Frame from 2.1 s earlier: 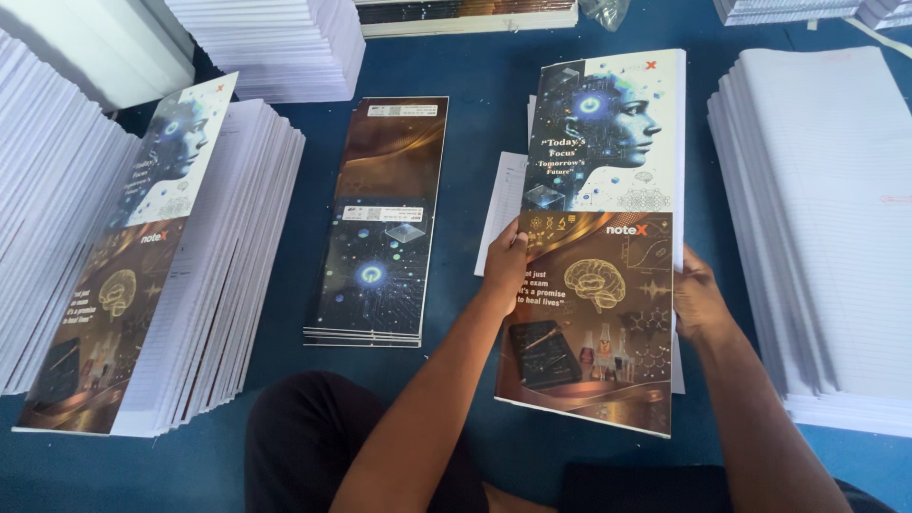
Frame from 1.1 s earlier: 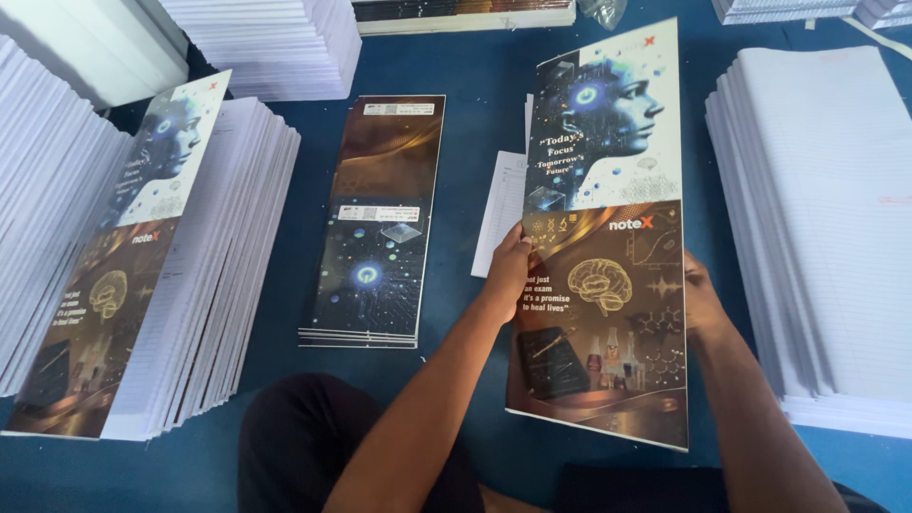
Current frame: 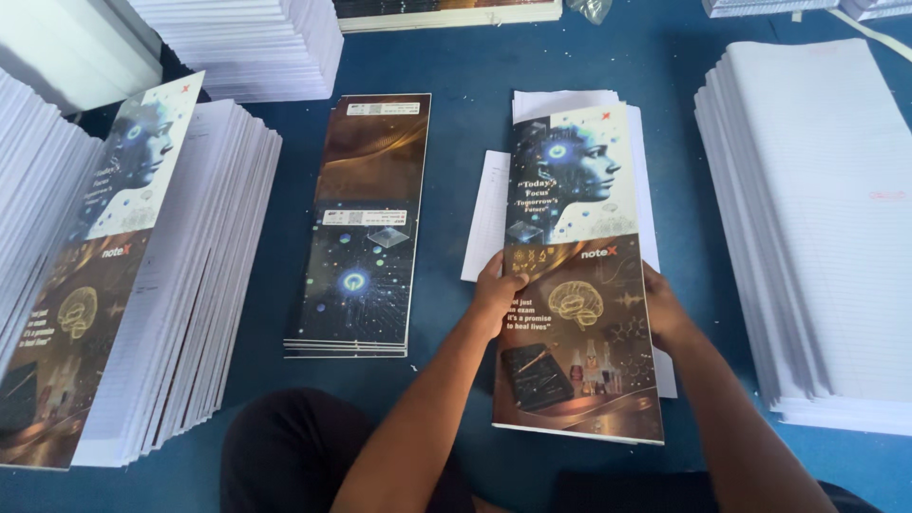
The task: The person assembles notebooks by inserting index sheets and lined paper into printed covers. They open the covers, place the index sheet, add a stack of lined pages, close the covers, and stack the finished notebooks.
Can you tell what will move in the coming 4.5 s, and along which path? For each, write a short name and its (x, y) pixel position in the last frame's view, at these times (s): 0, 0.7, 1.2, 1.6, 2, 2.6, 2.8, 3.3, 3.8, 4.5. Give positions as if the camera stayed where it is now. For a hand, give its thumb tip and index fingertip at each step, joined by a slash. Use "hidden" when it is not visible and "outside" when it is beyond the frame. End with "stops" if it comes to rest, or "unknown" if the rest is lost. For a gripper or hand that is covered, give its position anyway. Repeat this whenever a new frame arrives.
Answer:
notebook with printed noteX cover: (574, 256) (573, 260) (575, 258) (574, 249) (573, 255) (572, 248) (562, 233) (419, 184) (189, 182) (13, 246)
left hand: (526, 276)/(520, 250) (524, 275)/(516, 253) (530, 296)/(524, 283) (534, 314)/(530, 292) (535, 317)/(532, 292) (536, 302)/(517, 269) (520, 288)/(504, 252) (387, 240)/(392, 207) (180, 246)/(184, 218) (14, 313)/(24, 289)
right hand: (611, 295)/(611, 259) (630, 259)/(619, 267) (614, 278)/(612, 270) (615, 278)/(614, 273) (598, 313)/(599, 309) (597, 303)/(603, 290) (589, 290)/(592, 276) (470, 235)/(471, 222) (279, 226)/(295, 212) (115, 303)/(131, 270)

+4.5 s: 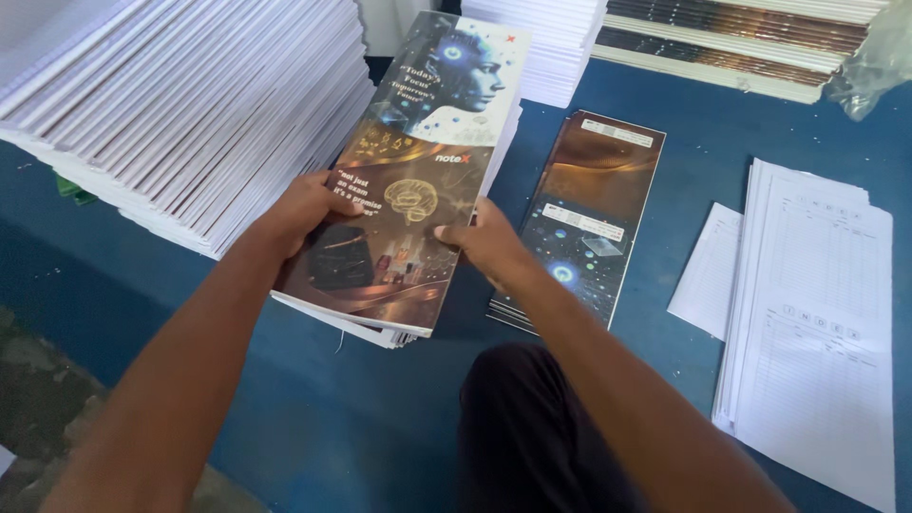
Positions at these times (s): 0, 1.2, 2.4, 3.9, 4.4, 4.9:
notebook with printed noteX cover: (416, 164) (406, 189) (411, 190) (404, 171) stops
left hand: (359, 208)/(362, 192) (354, 223)/(354, 213) (355, 225)/(343, 199) (681, 300)/(689, 276) (722, 405)/(742, 391) (699, 430)/(734, 423)
right hand: (439, 229)/(445, 207) (416, 250)/(435, 232) (419, 256)/(454, 232) (805, 374)/(815, 356) (859, 456)/(894, 465) (857, 465)/(880, 463)

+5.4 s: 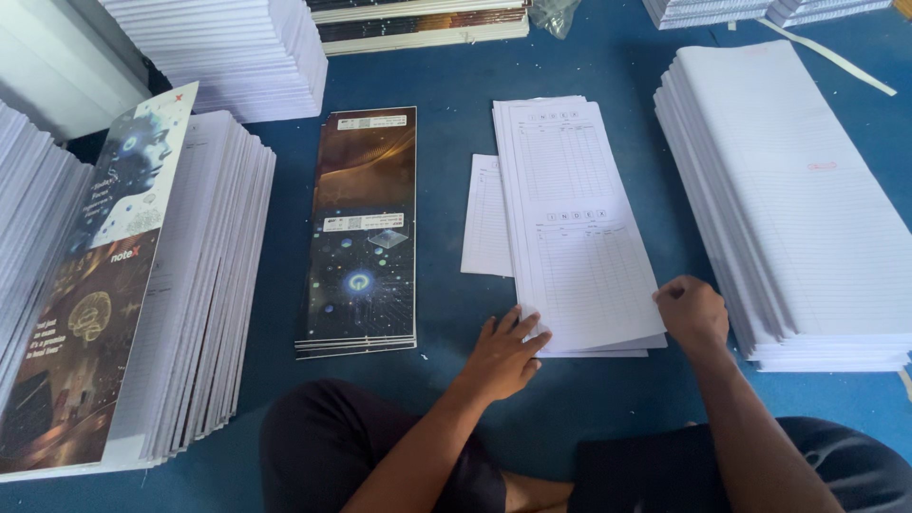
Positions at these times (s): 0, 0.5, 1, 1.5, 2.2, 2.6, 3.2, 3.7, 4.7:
folded white index sheet: (579, 221) (578, 223) (578, 225) (572, 224) (577, 235) (541, 229) (540, 231) (541, 235) (546, 236)
left hand: (537, 364)/(546, 335) (548, 367)/(546, 333) (555, 341)/(543, 316) (610, 280)/(601, 267) (542, 271)/(548, 260) (457, 284)/(462, 272) (450, 307)/(445, 290) (458, 321)/(447, 298) (460, 302)/(459, 295)
right hand: (657, 296)/(663, 295) (644, 292)/(650, 300) (622, 298)/(637, 297) (610, 302)/(626, 304) (615, 286)/(635, 292) (633, 300)/(656, 277) (652, 305)/(650, 285) (652, 309)/(652, 286) (698, 273)/(725, 242)

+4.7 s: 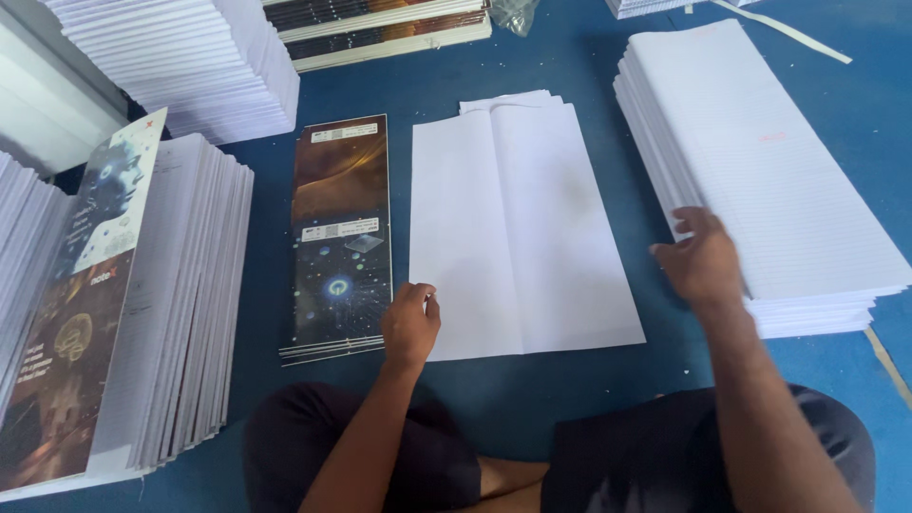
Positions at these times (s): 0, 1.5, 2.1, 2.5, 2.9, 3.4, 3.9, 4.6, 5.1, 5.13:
folded white index sheet: (513, 228) (515, 230) (515, 230) (515, 230) (515, 230) (515, 230) (515, 230) (503, 232) (493, 236) (491, 235)
folded bundle of lined pages: (748, 148) (735, 160) (728, 166) (716, 169) (698, 182) (678, 200) (669, 193) (634, 200) (613, 208) (610, 206)
left hand: (433, 298)/(431, 292) (650, 246)/(663, 261) (662, 222)/(669, 242) (660, 240)/(663, 253) (628, 250)/(631, 263) (593, 267)/(596, 277) (552, 277)/(554, 282) (450, 302)/(402, 285) (423, 270)/(415, 256) (424, 266)/(416, 251)
right hand: (656, 251)/(679, 219) (678, 250)/(703, 214) (654, 254)/(681, 235) (725, 241)/(775, 233) (727, 235)/(780, 246) (715, 216)/(721, 226) (699, 224)/(708, 201) (664, 225)/(670, 202) (640, 231)/(645, 208) (638, 231)/(642, 207)

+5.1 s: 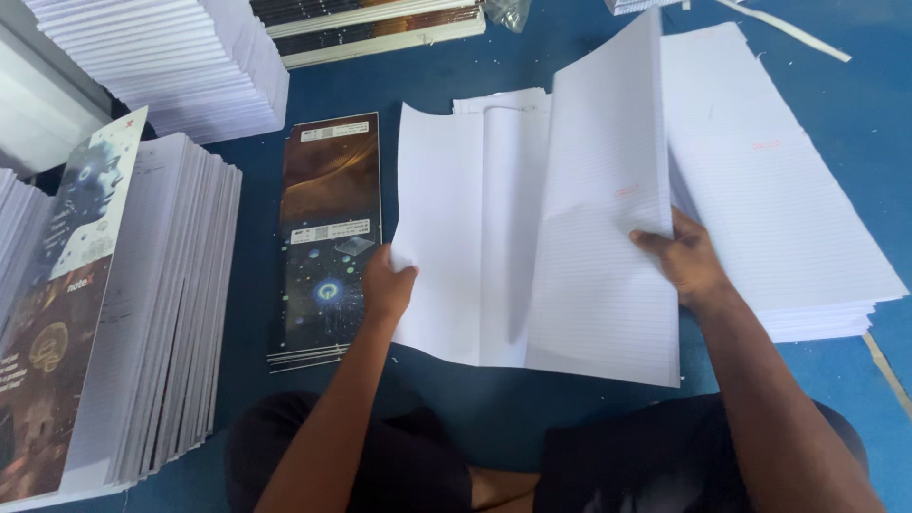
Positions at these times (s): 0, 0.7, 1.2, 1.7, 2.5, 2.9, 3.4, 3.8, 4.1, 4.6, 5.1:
folded white index sheet: (483, 237) (486, 250) (513, 230) (542, 231) (532, 238) (527, 231) (517, 221) (515, 216) (513, 213) stops
folded bundle of lined pages: (604, 208) (557, 220) (567, 223) (552, 212) (534, 218) (529, 218) (519, 214) (518, 212) stops
left hand: (415, 269)/(406, 253) (482, 266)/(482, 244) (510, 268)/(527, 261) (558, 280)/(569, 275) (460, 221)/(475, 226) (450, 206)/(462, 207) (440, 196)/(453, 198) stops
right hand: (632, 234)/(636, 210) (583, 239)/(587, 219) (577, 242)/(581, 222) (584, 233)/(579, 209) (572, 219)/(561, 213) (567, 220)/(560, 213) (560, 223)/(557, 217) (555, 230)/(556, 221) stops

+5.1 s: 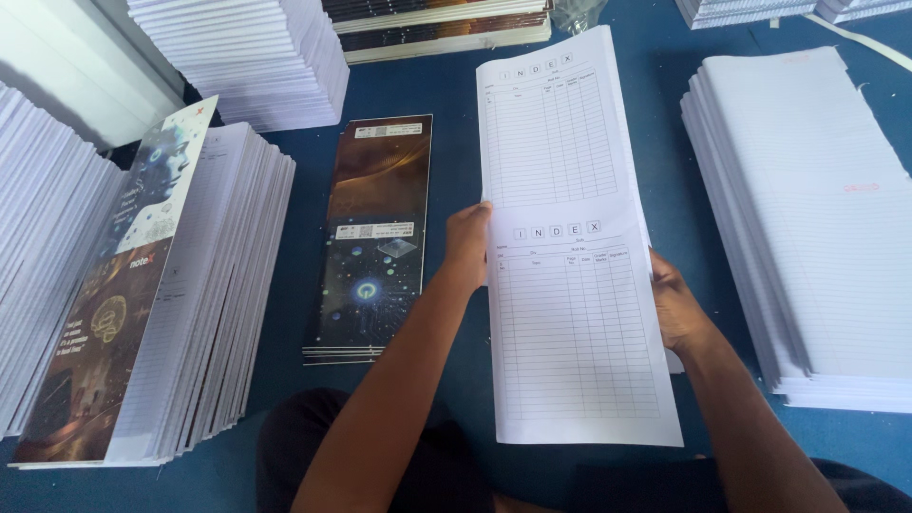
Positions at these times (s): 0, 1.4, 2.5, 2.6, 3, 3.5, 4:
folded white index sheet: (564, 232) (561, 232) (581, 235) (582, 238) (585, 240) (581, 269) (580, 273)
folded bundle of lined pages: (567, 231) (563, 230) (581, 235) (582, 238) (585, 240) (581, 269) (580, 273)
left hand: (487, 205)/(498, 209) (520, 208)/(520, 204) (546, 216)/(543, 209) (547, 218)/(546, 213) (529, 256)/(536, 262) (534, 304)/(534, 300) (534, 305)/(535, 303)
right hand: (608, 263)/(608, 252) (604, 268)/(598, 256) (613, 269)/(613, 255) (612, 270)/(617, 253) (612, 269)/(617, 250) (609, 282)/(616, 276) (602, 311)/(616, 308)

